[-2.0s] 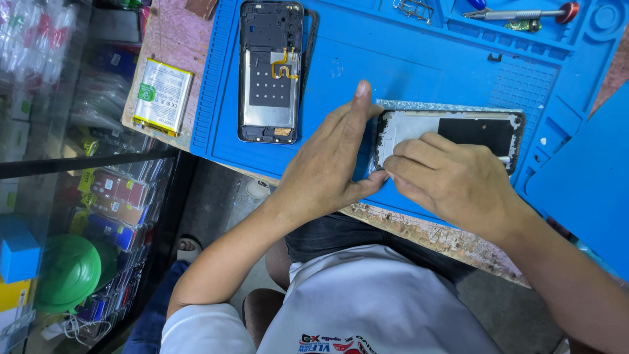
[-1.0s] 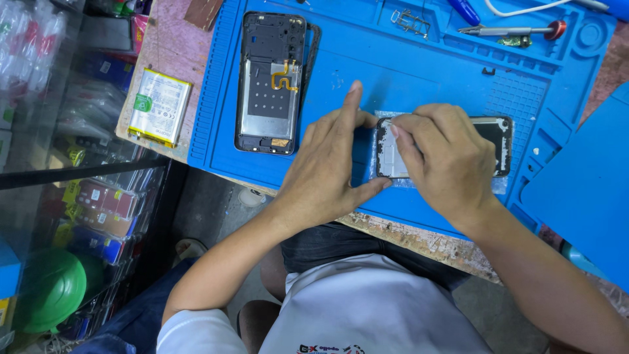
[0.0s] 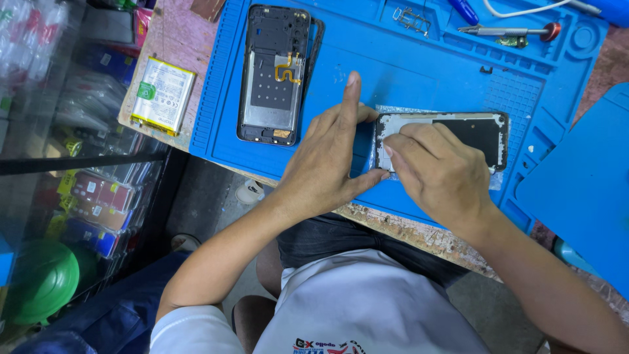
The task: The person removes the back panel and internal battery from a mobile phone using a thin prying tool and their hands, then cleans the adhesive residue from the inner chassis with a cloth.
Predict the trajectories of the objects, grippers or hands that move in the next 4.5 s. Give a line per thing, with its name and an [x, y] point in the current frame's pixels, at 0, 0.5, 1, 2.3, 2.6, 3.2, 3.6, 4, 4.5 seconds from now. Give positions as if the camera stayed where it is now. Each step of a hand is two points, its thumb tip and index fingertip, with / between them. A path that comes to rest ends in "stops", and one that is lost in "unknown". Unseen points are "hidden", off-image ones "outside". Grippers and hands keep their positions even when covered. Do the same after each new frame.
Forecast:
phone chassis frame with silver and black plate: [442, 143] [448, 143] [443, 147] [447, 121] [449, 122] [444, 158] stops
thin silver prying tool: hidden [498, 178] hidden hidden hidden hidden hidden [540, 143] [543, 137]
bubble wrap sheet: [403, 109] [403, 109] [425, 185] [379, 95] [416, 109] stops
left hand: [384, 177]/[347, 75] [384, 179]/[377, 97] [386, 183]/[388, 110] [430, 195]/[434, 140] [440, 192]/[458, 155] [438, 229]/[441, 164] [444, 224]/[443, 169] stops
right hand: [391, 152]/[389, 143] [400, 188]/[388, 168] [447, 168]/[440, 157] [448, 140]/[451, 131] [368, 116]/[371, 108] [461, 113]/[468, 110] [451, 99]/[457, 94] [449, 98]/[455, 93] [439, 106]/[442, 95]

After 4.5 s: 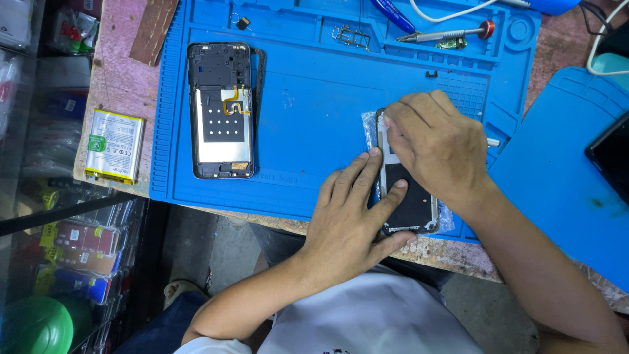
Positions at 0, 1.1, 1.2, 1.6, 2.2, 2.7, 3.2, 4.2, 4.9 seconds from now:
thin silver prying tool: [490, 142] [486, 146] [486, 146] [486, 145] [483, 148] [488, 145] [490, 163] [491, 203] [494, 139]
left hand: [410, 240]/[401, 186] [409, 242]/[401, 187] [410, 243]/[401, 188] [409, 243]/[400, 187] [409, 241]/[399, 185] [408, 243]/[402, 195] [410, 245]/[379, 176] [405, 237]/[371, 159] [406, 244]/[379, 151]
right hand: [389, 124]/[389, 113] [390, 117]/[392, 114] [388, 118]/[390, 114] [388, 125]/[389, 118] [392, 116]/[394, 115] [388, 124]/[393, 124] [384, 147]/[390, 141] [388, 213]/[390, 202] [404, 117]/[405, 116]

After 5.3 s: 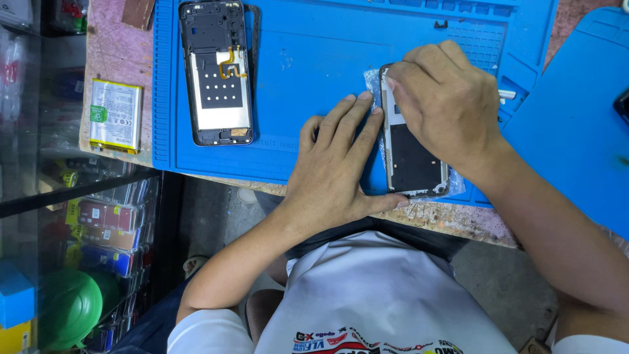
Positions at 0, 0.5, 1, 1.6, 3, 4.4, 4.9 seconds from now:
phone chassis frame with silver and black plate: [414, 131] [413, 127] [411, 124] [416, 120] [415, 117] [416, 123] [420, 129]
thin silver prying tool: [504, 93] [504, 138] [505, 175] hidden [509, 104] [513, 180] [424, 125]
left hand: [404, 208]/[374, 113] [404, 208]/[371, 112] [404, 206]/[371, 115] [370, 150]/[363, 140] [400, 200]/[380, 121] [390, 197]/[403, 116] [401, 206]/[399, 117]
right hand: [395, 80]/[394, 78] [395, 128]/[393, 119] [402, 178]/[396, 165] [392, 146]/[396, 132] [395, 105]/[392, 95] [413, 187]/[402, 169] [434, 134]/[439, 129]

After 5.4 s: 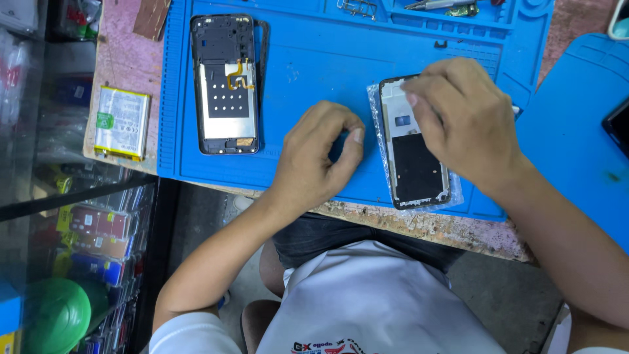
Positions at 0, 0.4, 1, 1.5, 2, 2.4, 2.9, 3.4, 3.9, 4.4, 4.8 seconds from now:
thin silver prying tool: [514, 110] [492, 100] [502, 148] [504, 175] [501, 191] [503, 190] [503, 185] [503, 192] [503, 195] stops
left hand: [366, 137]/[363, 126] [402, 215]/[376, 124] [400, 218]/[372, 127] [383, 214]/[410, 130] stops
right hand: [413, 99]/[410, 89] [399, 93]/[393, 81] [401, 152]/[398, 140] [409, 177]/[399, 162] [413, 200]/[401, 181] [408, 187]/[409, 179] [402, 194]/[401, 180] [404, 203]/[400, 188] [408, 212]/[403, 198] [406, 197]/[405, 188] [406, 197]/[405, 190]

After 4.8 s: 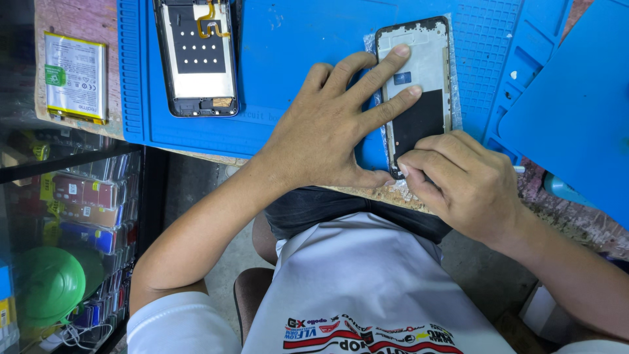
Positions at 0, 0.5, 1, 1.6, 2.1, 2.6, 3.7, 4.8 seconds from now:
thin silver prying tool: [517, 169] [521, 168] [524, 166] [520, 112] [516, 59] [515, 60] [517, 59] [514, 171]
left hand: [381, 183]/[417, 92] [379, 183]/[416, 91] [388, 195]/[422, 88] [367, 161]/[340, 140] [404, 189]/[382, 99] [403, 189]/[383, 98] [401, 191]/[376, 83] [390, 200]/[397, 103]
right hand: [409, 168]/[409, 160] [405, 193]/[405, 171] [419, 168]/[423, 160] [432, 94]/[436, 82] [391, 42]/[393, 34] [391, 37]/[398, 36] [391, 50]/[395, 47] [397, 192]/[396, 173]

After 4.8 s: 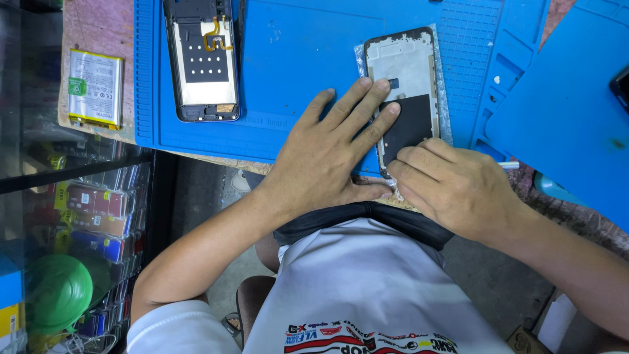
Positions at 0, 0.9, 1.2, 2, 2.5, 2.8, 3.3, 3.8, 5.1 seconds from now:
phone chassis frame with silver and black plate: [404, 103] [406, 104] [401, 114] [432, 87] [427, 82] [424, 84] [428, 86] [427, 105] [426, 106]
thin silver prying tool: [507, 165] [525, 132] hidden hidden hidden hidden hidden hidden [481, 102]
bubble wrap sheet: [360, 61] [360, 61] [442, 125] [390, 148] [428, 18] [443, 23] stops
left hand: [389, 198]/[393, 104] [401, 200]/[391, 105] [406, 136]/[367, 74] [383, 155]/[338, 82] [381, 158]/[342, 86] [379, 155]/[342, 85] [374, 155]/[346, 87] [360, 156]/[349, 79] [362, 156]/[352, 81]
right hand: [396, 190]/[394, 170] [422, 166]/[423, 157] [461, 163]/[468, 158] [399, 113]/[399, 96] [371, 99]/[367, 84] [364, 117]/[361, 102] [370, 114]/[370, 101] [376, 94]/[382, 89] [370, 111]/[369, 99]

